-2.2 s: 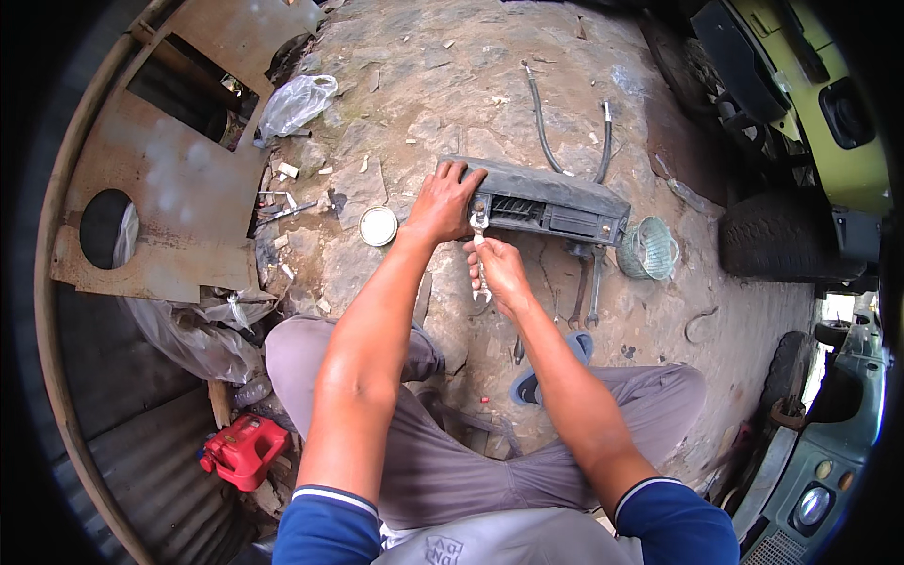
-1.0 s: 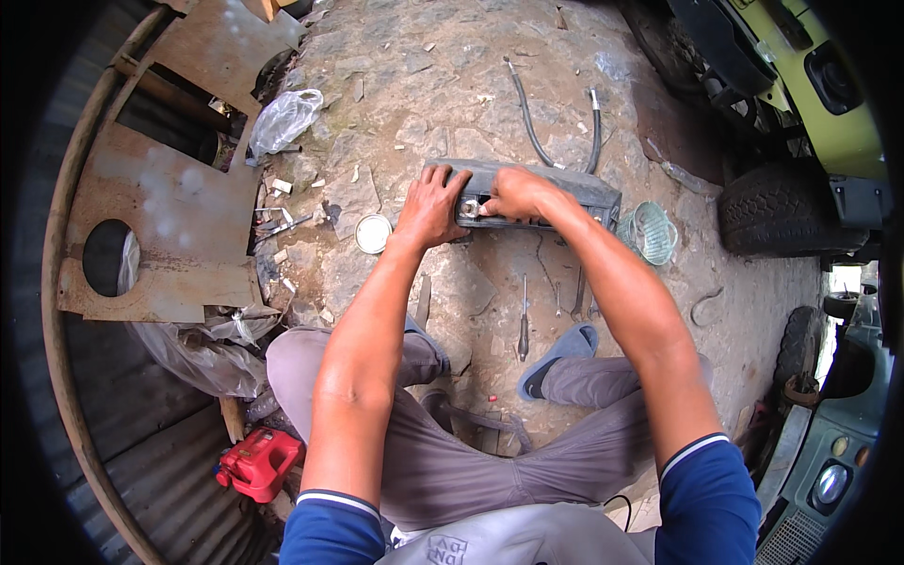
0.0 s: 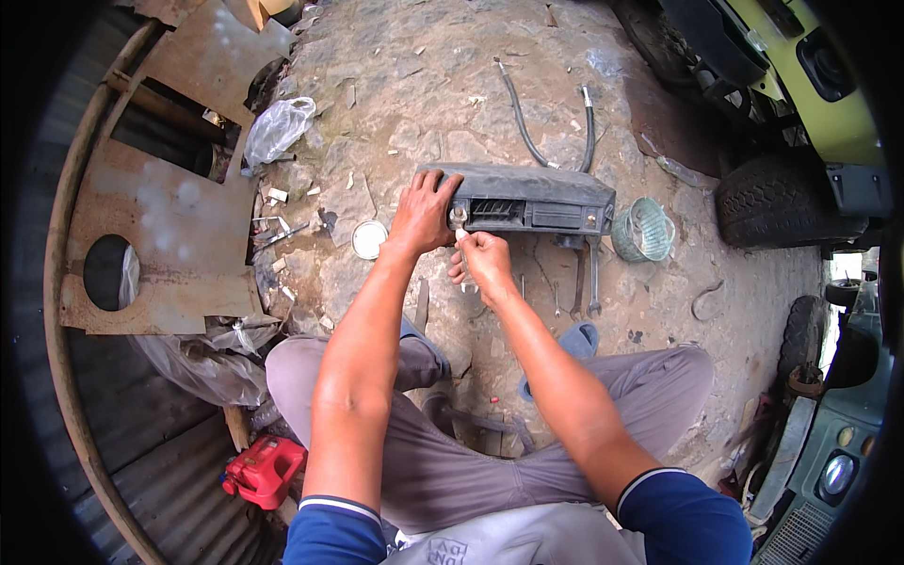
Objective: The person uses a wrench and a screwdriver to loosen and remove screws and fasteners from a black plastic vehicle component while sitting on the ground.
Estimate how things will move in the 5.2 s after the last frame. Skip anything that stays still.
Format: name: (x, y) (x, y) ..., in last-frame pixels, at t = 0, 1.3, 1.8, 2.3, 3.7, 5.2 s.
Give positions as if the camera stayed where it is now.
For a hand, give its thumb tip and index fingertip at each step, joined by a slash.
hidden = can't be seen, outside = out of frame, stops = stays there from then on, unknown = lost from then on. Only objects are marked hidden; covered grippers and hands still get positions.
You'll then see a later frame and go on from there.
small silver open-end wrench: (465, 254) (489, 239) (478, 252) (470, 252) (463, 222) (459, 220)
right hand: (457, 232)/(455, 249) (472, 223)/(485, 239) (469, 238)/(472, 251) (463, 233)/(462, 245) (460, 220)/(468, 209) (466, 216)/(468, 206)

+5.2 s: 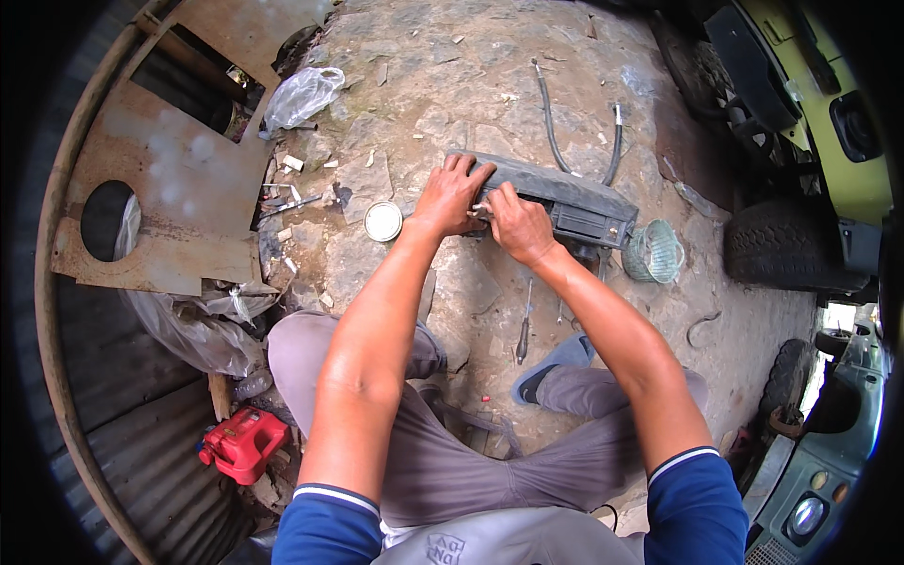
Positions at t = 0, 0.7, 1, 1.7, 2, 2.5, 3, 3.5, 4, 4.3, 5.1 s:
black plastic vehicle AC unit with hoses: (547, 201) (546, 199) (549, 199) (547, 199) (546, 199) (547, 201) (547, 201) (531, 225) (522, 239) (520, 240) (518, 251)
small silver open-end wrench: (483, 215) (484, 219) (485, 215) (486, 215) (485, 213) (488, 216) (490, 216) (422, 216) hidden hidden (565, 327)
left hand: (478, 221)/(492, 167) (476, 214)/(491, 163) (480, 219)/(493, 165) (479, 220)/(494, 165) (477, 221)/(493, 165) (477, 224)/(492, 166) (477, 223)/(492, 167) (462, 251)/(472, 225) (483, 286)/(482, 251) (475, 293)/(480, 261) (440, 286)/(465, 256)
right hand: (490, 212)/(495, 203) (487, 215)/(491, 201) (489, 210)/(497, 201) (493, 217)/(496, 201) (496, 219)/(492, 196) (487, 218)/(494, 201) (484, 219)/(495, 200) (419, 220)/(419, 203) (384, 230)/(381, 231) (382, 230)/(380, 232) (556, 335)/(562, 336)

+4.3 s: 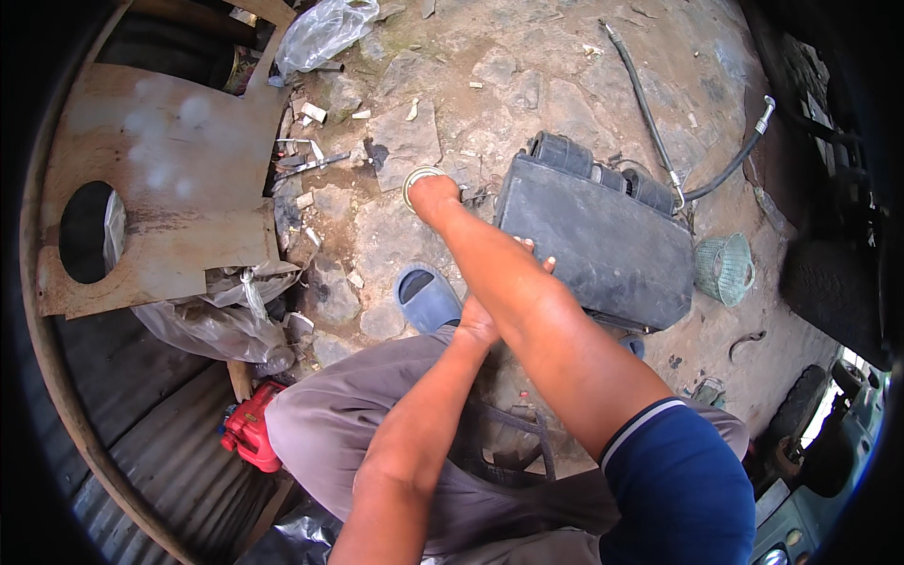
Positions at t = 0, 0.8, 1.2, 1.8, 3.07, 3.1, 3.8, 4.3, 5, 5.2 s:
black plastic vehicle AC unit with hoses: (596, 243) (586, 247) (580, 247) (572, 248) (564, 230) (563, 230) (566, 229) (581, 234) stops
small silver open-end wrench: hidden (645, 369) (617, 338) hidden hidden hidden (620, 312) stops
left hand: (535, 300)/(545, 263) (492, 280)/(527, 252) (484, 283)/(515, 247) (517, 309)/(489, 227) (493, 204)/(470, 194) (491, 203)/(468, 194) (485, 262)/(449, 233) (546, 402)/(559, 351) (536, 394)/(539, 349) (546, 388)/(551, 341)
right hand: (422, 200)/(420, 201) (615, 355)/(618, 352) (603, 315)/(594, 320) (669, 263)/(633, 266) (664, 245)/(636, 241) (663, 245)/(634, 241) (598, 305)/(595, 303) (592, 311)/(596, 303) (553, 329)/(565, 323) (545, 332)/(548, 332)

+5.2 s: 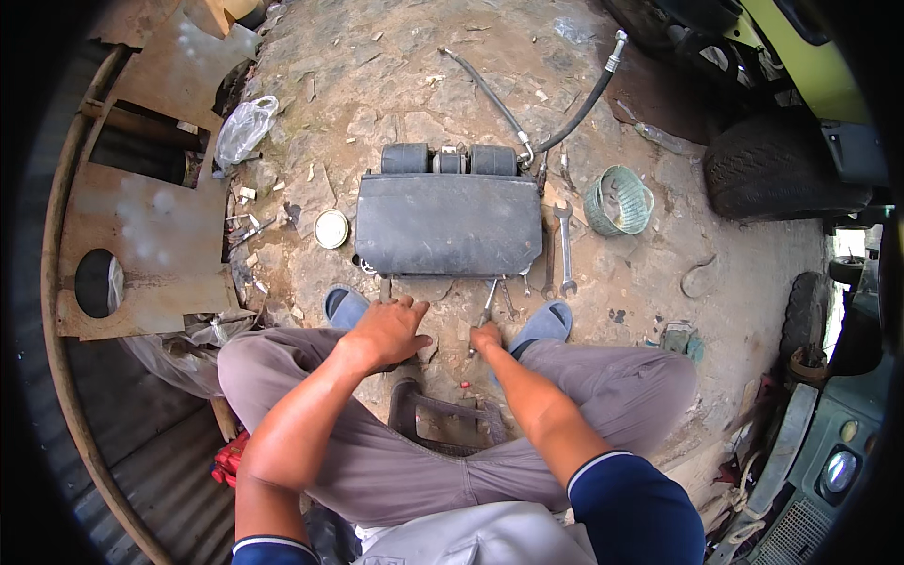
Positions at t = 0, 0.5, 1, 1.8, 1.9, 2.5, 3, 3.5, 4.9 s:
dark-handled screwdriver: (486, 311) (454, 331) (460, 285) (439, 252) (443, 249) (447, 243) (420, 239) (411, 238) (417, 224)
left hand: (427, 342)/(423, 304) (385, 278)/(374, 255) (390, 257)/(386, 252) (441, 247)/(440, 236) stops
right hand: (471, 327)/(477, 328) (502, 324)/(509, 313) (509, 240)/(517, 239) (490, 219)/(500, 224) (494, 219)/(503, 225) (496, 217)/(505, 222) (451, 211)/(480, 203) (446, 205)/(459, 184) (442, 190)/(452, 165)

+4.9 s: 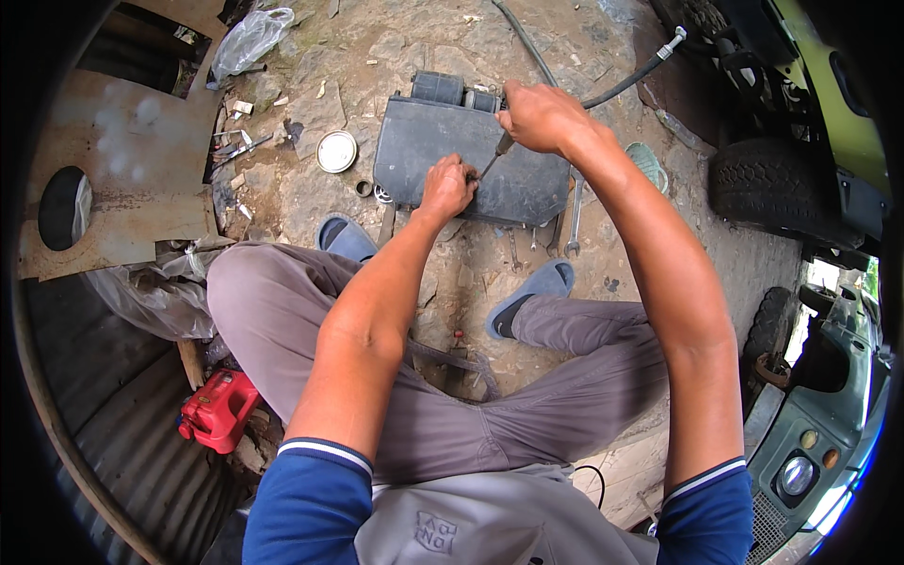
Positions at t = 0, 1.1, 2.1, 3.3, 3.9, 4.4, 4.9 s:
dark-handled screwdriver: (500, 148) (500, 150) (499, 150) (504, 148) (501, 146) (509, 147) (538, 154)
right hand: (502, 123)/(516, 101) (497, 127)/(507, 102) (487, 125)/(500, 89) (506, 129)/(506, 99) (496, 118)/(506, 89) (512, 119)/(519, 102) (558, 128)/(570, 127)

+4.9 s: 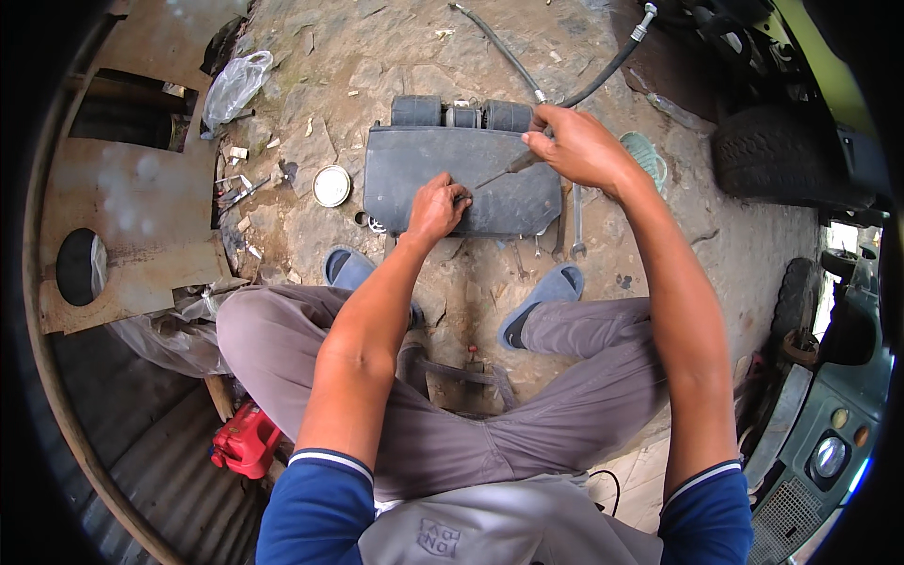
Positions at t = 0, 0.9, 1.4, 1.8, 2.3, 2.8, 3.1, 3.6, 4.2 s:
dark-handled screwdriver: (514, 167) (549, 186) (550, 188) (552, 187) (552, 187) (552, 187) (552, 186) (528, 194) (475, 191)
small screw: (462, 199) hidden hidden hidden hidden hidden (369, 154) (336, 195) (338, 197)
left hand: (471, 203)/(462, 194) (469, 197)/(465, 194) (471, 201)/(465, 194) (473, 198)/(464, 191) (476, 195)/(465, 189) (465, 188)/(455, 191) (368, 154)/(368, 155) (336, 194)/(334, 194) (341, 193)/(335, 193)
right hand: (528, 137)/(544, 133) (581, 167)/(589, 171) (584, 168)/(589, 171) (583, 166)/(590, 171) (583, 166)/(591, 172) (581, 167)/(588, 172) (583, 168)/(589, 173) (573, 173)/(575, 186) (517, 172)/(519, 181)

